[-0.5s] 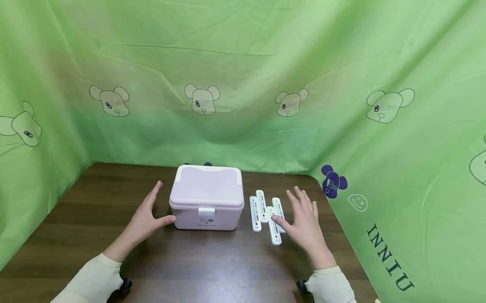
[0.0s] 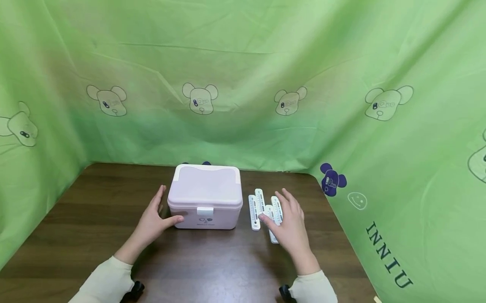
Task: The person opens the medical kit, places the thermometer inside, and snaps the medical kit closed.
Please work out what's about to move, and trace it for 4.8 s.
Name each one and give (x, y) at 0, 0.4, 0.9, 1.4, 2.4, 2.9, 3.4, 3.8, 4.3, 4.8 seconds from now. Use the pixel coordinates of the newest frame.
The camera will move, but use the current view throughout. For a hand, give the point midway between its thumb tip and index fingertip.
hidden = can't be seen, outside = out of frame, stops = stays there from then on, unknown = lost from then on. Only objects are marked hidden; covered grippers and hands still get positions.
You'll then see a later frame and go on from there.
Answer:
left hand: (186, 200) (190, 200) (196, 200) (201, 199) stops
right hand: (281, 204) (266, 207) (252, 214) (231, 215) (225, 206) (224, 207) (224, 208) (224, 207) (226, 209) (228, 214)

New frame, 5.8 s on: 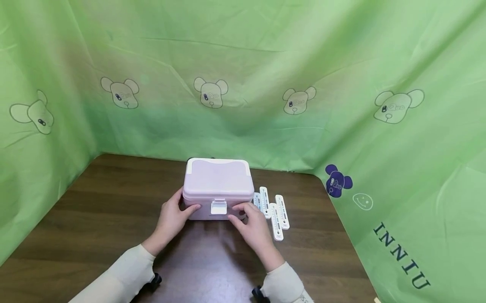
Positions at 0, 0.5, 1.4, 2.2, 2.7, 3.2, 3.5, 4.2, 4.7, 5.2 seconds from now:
left hand: (208, 195) (204, 189) (202, 188) (201, 160) (205, 140) (206, 146) (206, 156) (204, 159) stops
right hand: (244, 213) (264, 198) (262, 195) (269, 169) (268, 153) (264, 150) (261, 161) (260, 164) stops

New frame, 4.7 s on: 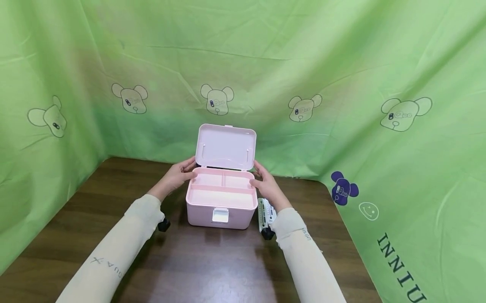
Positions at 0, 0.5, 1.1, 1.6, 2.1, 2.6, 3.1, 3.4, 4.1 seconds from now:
left hand: (210, 164) (209, 166) (210, 167) (209, 167) (208, 169) (205, 183) (213, 197) stops
right hand: (265, 169) (264, 171) (264, 173) (264, 173) (266, 174) (289, 184) (306, 211) (309, 222) (305, 228)

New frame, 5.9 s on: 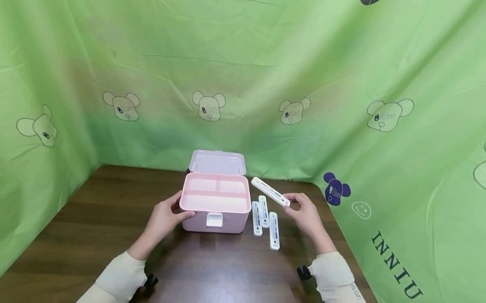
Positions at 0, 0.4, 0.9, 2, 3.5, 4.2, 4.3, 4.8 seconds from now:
thermometer in white case: (270, 192) (256, 193) (241, 197) (221, 201) (204, 204) stops
right hand: (297, 202) (284, 199) (270, 198) (251, 200) (235, 205) (236, 206) (236, 206) (243, 193)

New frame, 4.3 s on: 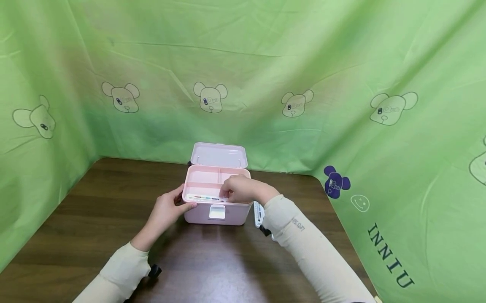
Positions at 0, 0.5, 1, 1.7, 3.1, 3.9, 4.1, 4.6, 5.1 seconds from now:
thermometer in white case: (277, 226) (277, 226) (277, 226) (277, 226) (274, 222) (276, 217) (278, 213) (275, 194) (266, 172)
right hand: (239, 199) (246, 187) (270, 194) (293, 210) (287, 232) (291, 229) (295, 224) (296, 205) (290, 180)

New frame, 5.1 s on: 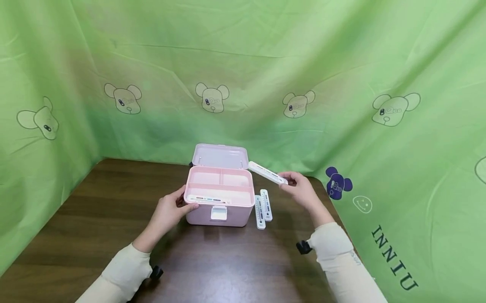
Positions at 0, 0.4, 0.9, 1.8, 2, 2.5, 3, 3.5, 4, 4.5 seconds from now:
thermometer in white case: (268, 173) (255, 178) (247, 183) (233, 187) (232, 187) (231, 187) (225, 188) (218, 189) (213, 190) (210, 190)
right hand: (292, 181) (281, 179) (272, 182) (260, 183) (261, 184) (260, 185) (254, 187) (249, 189) (244, 192) (241, 191)

